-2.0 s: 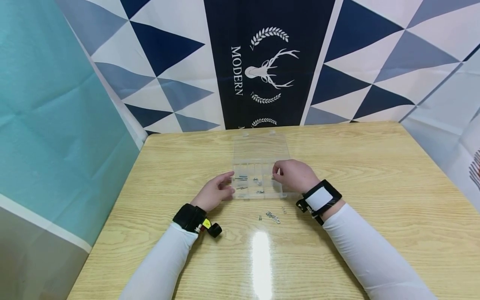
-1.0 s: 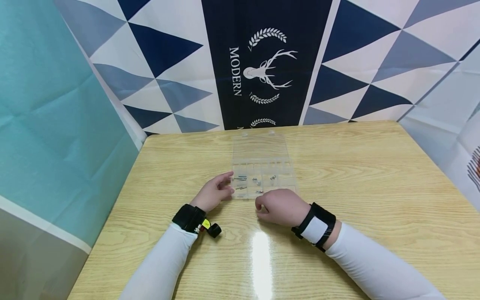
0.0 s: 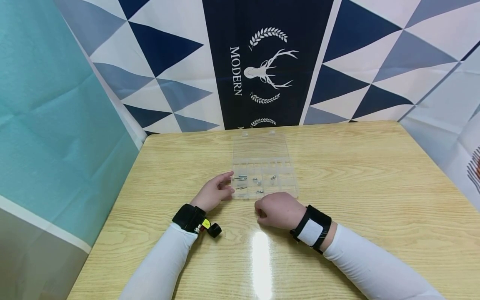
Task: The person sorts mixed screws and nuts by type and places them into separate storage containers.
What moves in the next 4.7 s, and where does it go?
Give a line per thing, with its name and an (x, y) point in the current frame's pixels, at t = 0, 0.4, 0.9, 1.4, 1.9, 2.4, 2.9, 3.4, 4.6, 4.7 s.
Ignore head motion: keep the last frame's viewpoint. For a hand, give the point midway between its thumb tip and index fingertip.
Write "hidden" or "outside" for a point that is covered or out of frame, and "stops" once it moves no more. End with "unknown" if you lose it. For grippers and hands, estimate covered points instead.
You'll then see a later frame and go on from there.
short silver screw: hidden hidden (266, 194) (276, 176) hidden hidden hidden hidden hidden hidden
right hand: (269, 218) (270, 216) (274, 196) (286, 178) (282, 176) (282, 176) (280, 182) (275, 203) (274, 213) (274, 212)

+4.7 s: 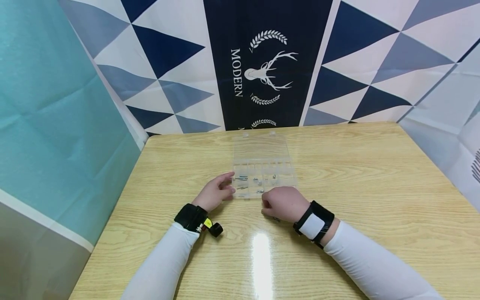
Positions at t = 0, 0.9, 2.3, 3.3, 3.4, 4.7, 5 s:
short silver screw: hidden (263, 207) (272, 170) (267, 179) stops
right hand: (274, 211) (274, 211) (281, 171) (282, 174) (282, 175) (289, 223) (290, 221)

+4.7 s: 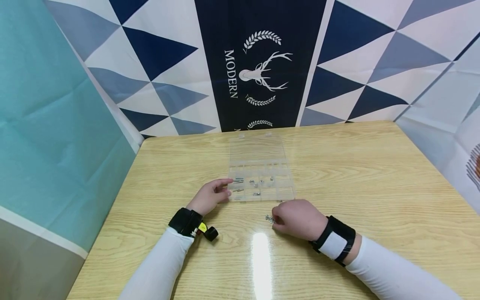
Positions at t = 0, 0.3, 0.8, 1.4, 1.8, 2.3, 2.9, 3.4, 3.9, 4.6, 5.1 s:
silver hex nut: hidden hidden hidden (281, 195) (272, 185) stops
right hand: (285, 226) (286, 224) (287, 220) (289, 197) (280, 187) stops

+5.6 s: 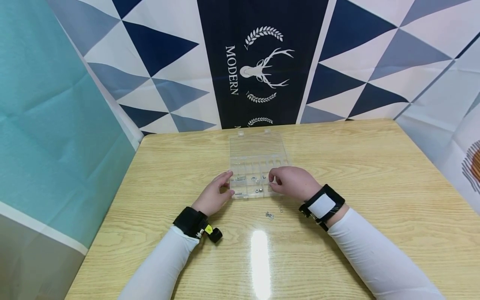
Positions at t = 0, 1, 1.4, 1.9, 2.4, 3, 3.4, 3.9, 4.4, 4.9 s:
silver hex nut: (270, 182) (259, 186) (259, 185) (255, 191) stops
tiny silver nut: (282, 212) (282, 212) (282, 212) (282, 212) (282, 212) hidden hidden hidden (285, 205) (275, 190)
right hand: (279, 184) (267, 188) (268, 186) (278, 189) (288, 199) (291, 203) (296, 203) (301, 204) (300, 205) (284, 191)

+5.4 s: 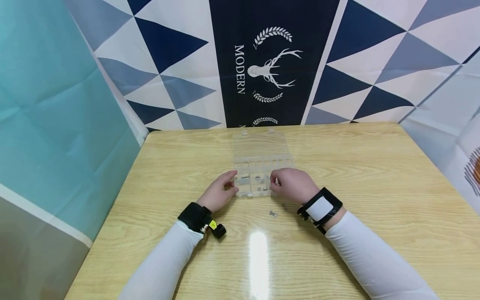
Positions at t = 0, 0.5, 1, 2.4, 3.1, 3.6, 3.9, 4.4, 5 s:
small silver nut: (275, 215) (275, 215) hidden hidden hidden hidden (274, 205) (275, 204) (276, 184)
right hand: (281, 186) (282, 185) (282, 207) (283, 211) (283, 205) (284, 208) (286, 208) (288, 207) (285, 186)

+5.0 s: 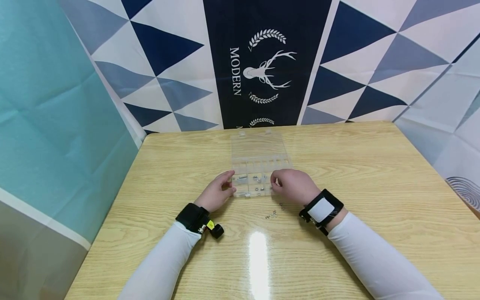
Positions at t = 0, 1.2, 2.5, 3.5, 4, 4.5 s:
small silver nut: (275, 212) hidden (267, 212) (271, 183) (271, 185) hidden
right hand: (281, 185) (277, 205) (279, 214) (279, 186) (280, 189) (277, 214)

